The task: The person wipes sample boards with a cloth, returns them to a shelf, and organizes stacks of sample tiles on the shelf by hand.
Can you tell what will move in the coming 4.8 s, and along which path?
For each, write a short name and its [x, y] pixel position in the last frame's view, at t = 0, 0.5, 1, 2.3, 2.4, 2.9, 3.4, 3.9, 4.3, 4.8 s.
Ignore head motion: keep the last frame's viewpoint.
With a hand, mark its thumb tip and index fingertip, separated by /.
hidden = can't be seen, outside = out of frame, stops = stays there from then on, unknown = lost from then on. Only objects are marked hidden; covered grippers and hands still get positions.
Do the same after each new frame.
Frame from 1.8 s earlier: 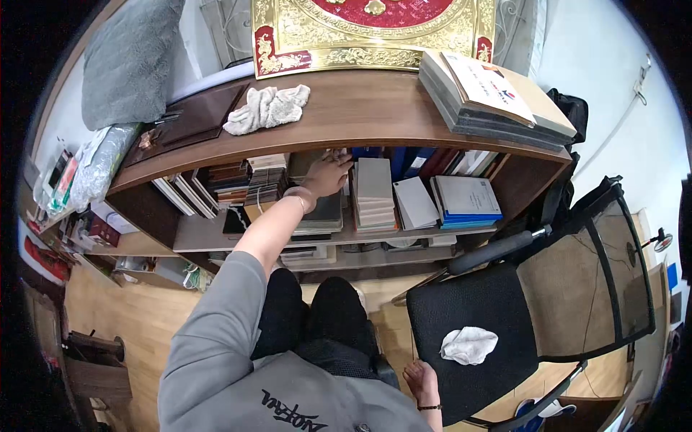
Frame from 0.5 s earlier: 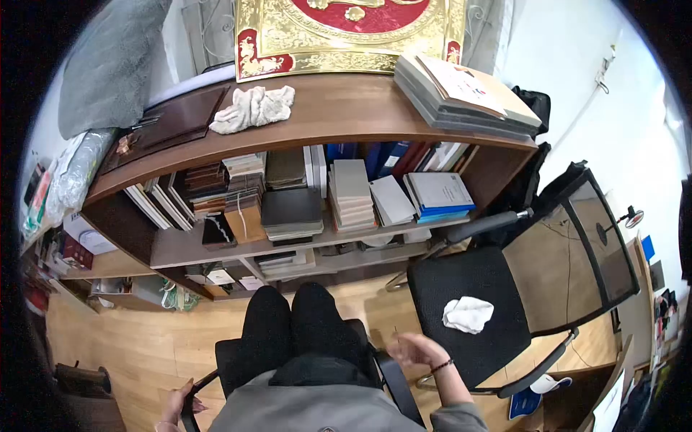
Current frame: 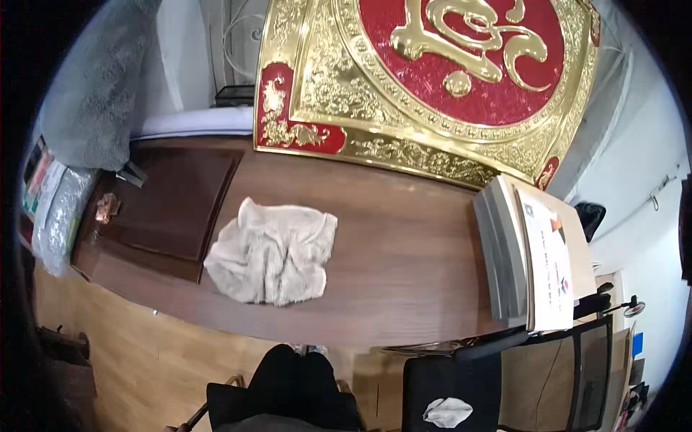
small white cloth: [448, 413] [448, 413] [448, 413] [447, 406] [432, 397] [421, 386] [446, 391] [447, 402] stops
black office chair with armrests: [283, 410] [312, 416] stops
left hand: [187, 413]/[192, 422] [213, 418]/[215, 424] outside/[246, 428] outside outside outside unknown
right hand: [364, 427]/[365, 423] [418, 418]/[419, 420] outside [446, 398]/[468, 399] [438, 398]/[455, 389] [436, 389]/[444, 375] [442, 394]/[454, 376] [437, 390]/[454, 377] [394, 337]/[389, 334] [380, 341]/[391, 327]

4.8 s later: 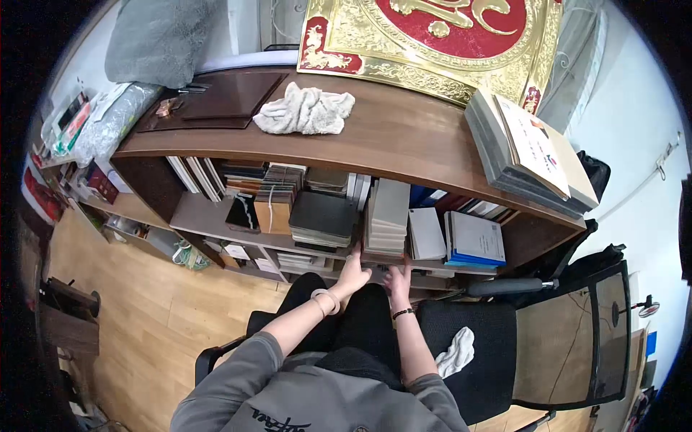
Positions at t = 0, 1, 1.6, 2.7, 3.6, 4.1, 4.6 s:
stack of beige sample tiles: [387, 220] [386, 235] [385, 243] [424, 168] [412, 140] [400, 109] [398, 108]
left hand: [368, 269]/[360, 241] [369, 274]/[365, 258] [376, 243]/[383, 249] [425, 136]/[434, 172] [373, 214]/[397, 144] [362, 152]/[377, 90] [361, 148]/[347, 97]
right hand: [392, 265]/[404, 256] [409, 255]/[396, 254] [402, 247]/[392, 248] [479, 158]/[435, 175] [424, 231]/[486, 159] [415, 177]/[444, 129] [418, 175]/[456, 145]

